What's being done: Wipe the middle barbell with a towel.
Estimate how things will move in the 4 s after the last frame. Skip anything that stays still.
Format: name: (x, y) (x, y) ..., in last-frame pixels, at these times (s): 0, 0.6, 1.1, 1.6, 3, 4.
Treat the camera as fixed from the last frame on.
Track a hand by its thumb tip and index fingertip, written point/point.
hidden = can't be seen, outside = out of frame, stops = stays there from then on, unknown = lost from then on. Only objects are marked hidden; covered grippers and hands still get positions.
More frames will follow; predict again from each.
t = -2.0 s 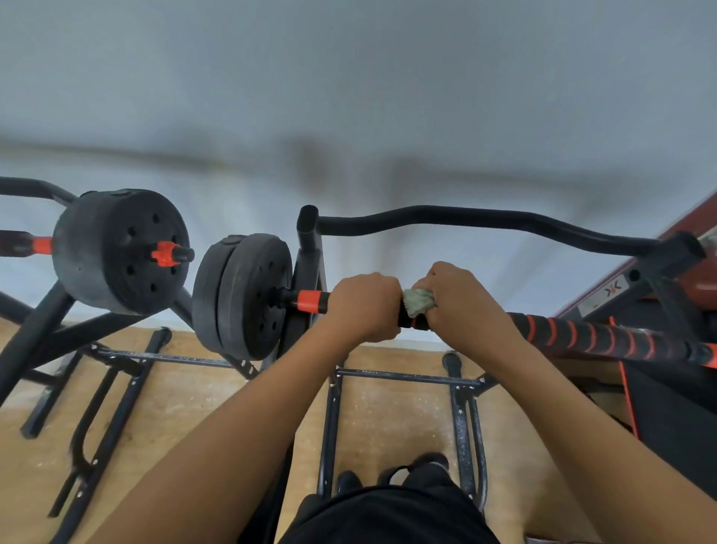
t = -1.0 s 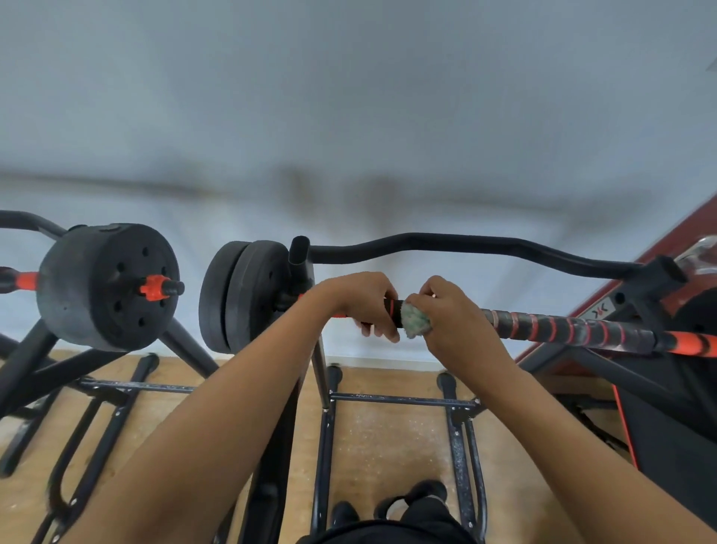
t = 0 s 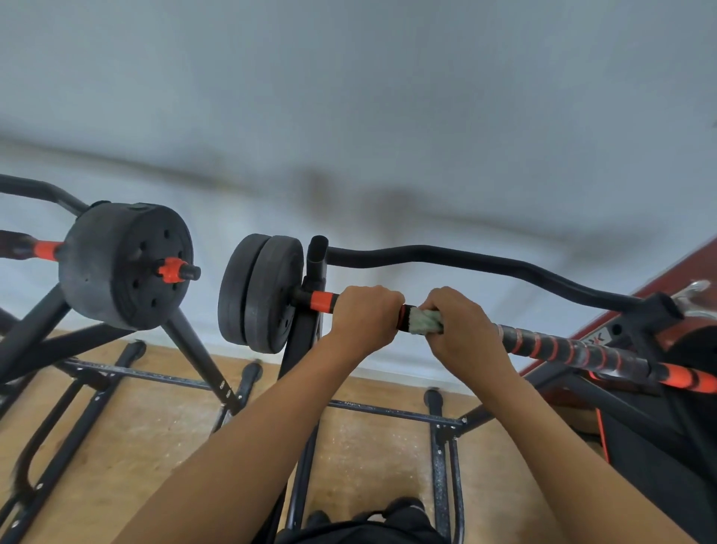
small pale green towel: (425, 321) (426, 313) (418, 299) (427, 307) (407, 320) (416, 306)
left hand: (388, 310)/(385, 313) (388, 311)/(386, 314) (386, 313)/(384, 314) (384, 322)/(386, 320) (396, 331)/(380, 316) (400, 320)/(385, 321)
right hand: (424, 327)/(427, 317) (417, 310)/(429, 313) (426, 299)/(423, 302) (416, 300)/(424, 306) (423, 322)/(409, 308) (420, 307)/(422, 305)

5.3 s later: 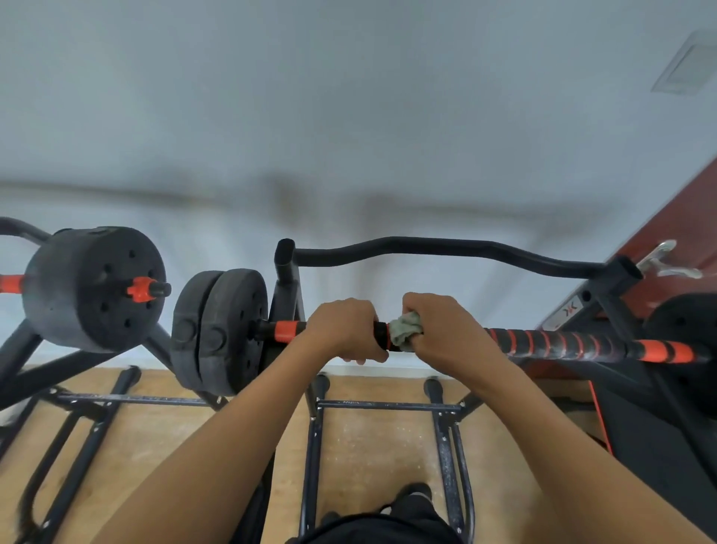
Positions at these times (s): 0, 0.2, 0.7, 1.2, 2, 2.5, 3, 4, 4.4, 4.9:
small pale green towel: (404, 330) (390, 318) (387, 337) (422, 310) (403, 340) (396, 345) (393, 335) (405, 349) (413, 374) (406, 351)
black and orange striped barbell: (466, 341) (465, 342) (466, 343) (476, 342) (468, 355) (472, 364) (477, 370) (481, 383) (478, 381) (473, 381)
left hand: (382, 353)/(368, 346) (376, 337)/(361, 339) (379, 347)/(365, 338) (379, 350)/(372, 337) (381, 356)/(371, 344) (394, 376)/(377, 357) (377, 357)/(368, 361) (381, 373)/(370, 374) (375, 379)/(371, 372) (378, 370)/(372, 368)
right hand: (409, 333)/(411, 326) (394, 322)/(396, 318) (393, 340)/(393, 334) (430, 309)/(431, 308) (404, 344)/(409, 334) (396, 347)/(403, 331) (398, 340)/(398, 335) (417, 352)/(419, 365) (429, 379)/(404, 363) (399, 353)/(413, 374)

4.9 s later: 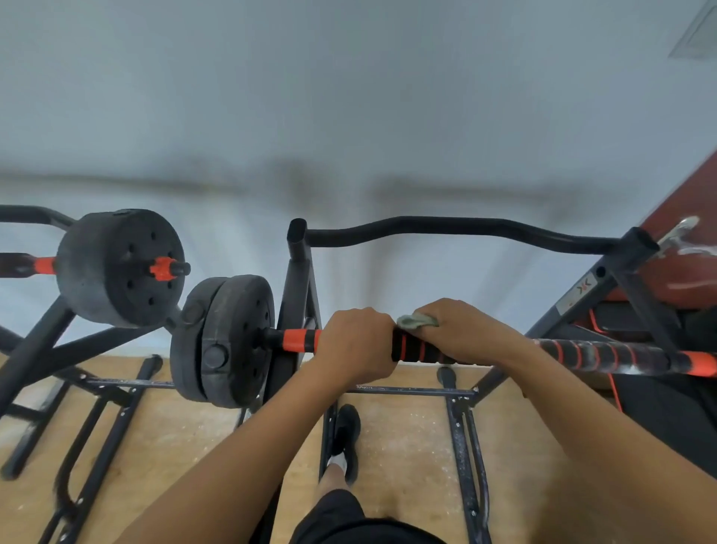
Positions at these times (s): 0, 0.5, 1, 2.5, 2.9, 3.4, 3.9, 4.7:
small pale green towel: (417, 322) (461, 365) (422, 336) (421, 329) (435, 323) (429, 336) (427, 304) (441, 288)
black and orange striped barbell: (484, 351) (487, 353) (483, 356) (491, 367) (483, 352) (485, 335) (482, 332) (485, 329)
left hand: (390, 343)/(384, 341) (393, 351)/(389, 336) (396, 345)/(383, 346) (401, 360)/(392, 358) (419, 368)/(408, 347) (404, 338)/(395, 335) (412, 347)/(398, 332) (409, 336)/(401, 324)
right hand: (411, 324)/(425, 344) (469, 361)/(447, 344) (425, 339)/(431, 337) (421, 332)/(428, 334) (438, 324)/(442, 323) (444, 336)/(424, 317) (431, 304)/(442, 328) (444, 285)/(439, 293)

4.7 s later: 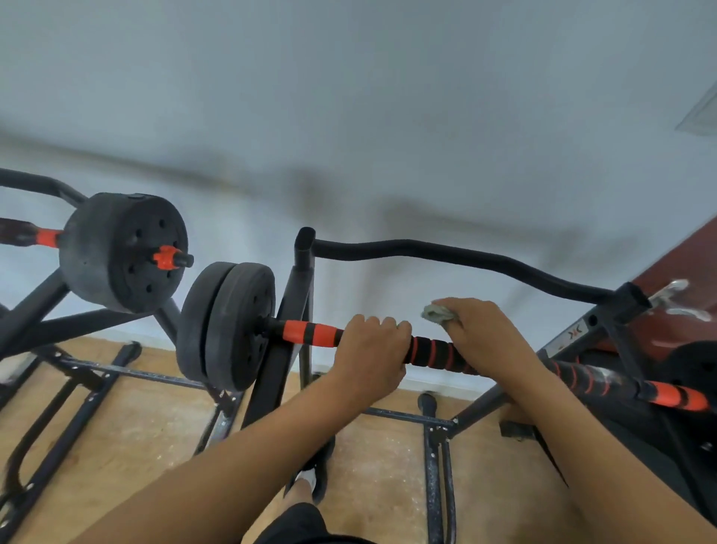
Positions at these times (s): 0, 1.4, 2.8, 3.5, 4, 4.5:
small pale green towel: (439, 314) (429, 334) (455, 371) (446, 348) (443, 330) (444, 324)
black and orange striped barbell: (477, 361) (476, 361) (477, 372) (480, 367) (478, 357) (475, 340)
left hand: (401, 357)/(395, 345) (402, 348)/(393, 339) (402, 377)/(403, 357) (407, 365)/(402, 354) (415, 344)/(413, 335) (421, 338)/(415, 321)
right hand: (442, 312)/(436, 319) (432, 339)/(435, 329) (470, 371)/(455, 363) (455, 350)/(450, 362) (458, 336)/(456, 348) (462, 328)/(448, 329)

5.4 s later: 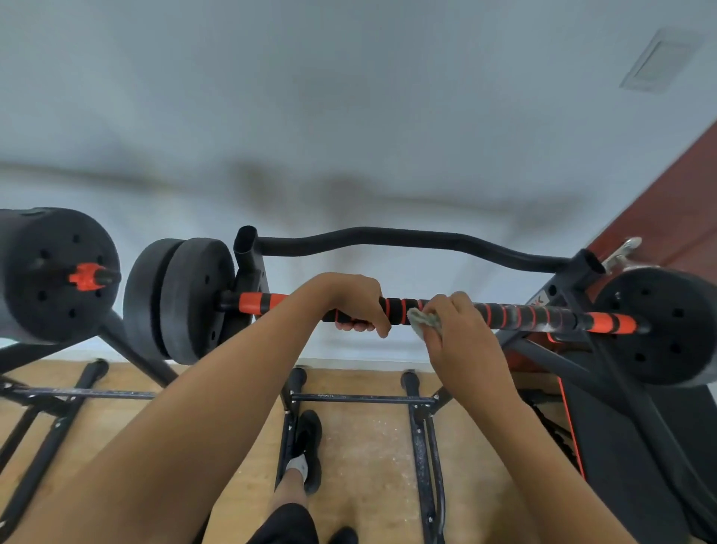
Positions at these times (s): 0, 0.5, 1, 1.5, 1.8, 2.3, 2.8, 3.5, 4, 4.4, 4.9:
small pale green towel: (423, 321) (412, 289) (418, 304) (420, 322) (406, 320) (426, 358) (457, 304) (461, 355) (452, 381) (470, 398) (435, 349)
black and orange striped barbell: (432, 313) (430, 312) (438, 319) (441, 336) (442, 345) (454, 373) (458, 381) (457, 384) (459, 393) (450, 381) (457, 382)
left hand: (382, 331)/(372, 325) (379, 325)/(369, 315) (376, 322)/(369, 312) (396, 356)/(373, 336) (390, 341)/(376, 338) (396, 378)/(383, 366) (402, 386)/(388, 366) (411, 393)/(401, 386) (373, 406)/(391, 388) (416, 387)/(402, 371) (393, 390)/(391, 383)
right hand: (425, 318)/(426, 309) (415, 291)/(419, 286) (418, 300)/(426, 301) (421, 317)/(430, 317) (416, 317)/(418, 311) (428, 357)/(434, 352) (450, 301)/(464, 299) (460, 351)/(453, 349) (453, 377)/(451, 388) (467, 397)/(461, 390) (427, 359)/(433, 356)

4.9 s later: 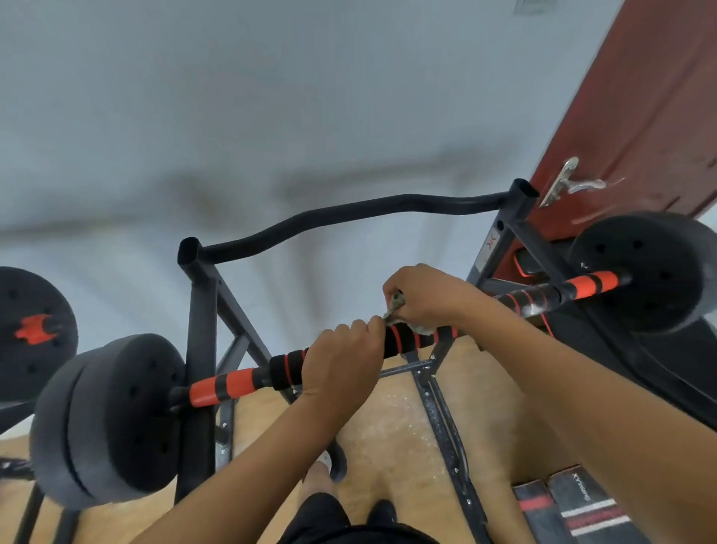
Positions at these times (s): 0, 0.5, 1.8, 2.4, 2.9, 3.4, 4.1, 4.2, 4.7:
small pale green towel: (398, 306) (441, 327) (429, 297) (439, 327) (437, 297) (454, 342) (487, 353) (505, 325) (449, 292)
black and orange striped barbell: (426, 331) (428, 334) (414, 320) (435, 343) (446, 359) (438, 356) (438, 348) (435, 345) (422, 302)
left hand: (370, 355)/(364, 348) (374, 356)/(371, 346) (381, 340)/(371, 321) (412, 367)/(394, 351) (387, 381)/(395, 377) (400, 359)/(397, 353) (395, 349)/(395, 351) (397, 346)/(393, 343) (389, 313)/(385, 299)
right hand: (394, 317)/(397, 314) (429, 317)/(420, 312) (418, 296)/(425, 299) (428, 325)/(441, 329) (428, 298)/(434, 298) (450, 339)/(441, 342) (483, 354)/(473, 352) (503, 329)/(489, 317) (453, 292)/(449, 295)

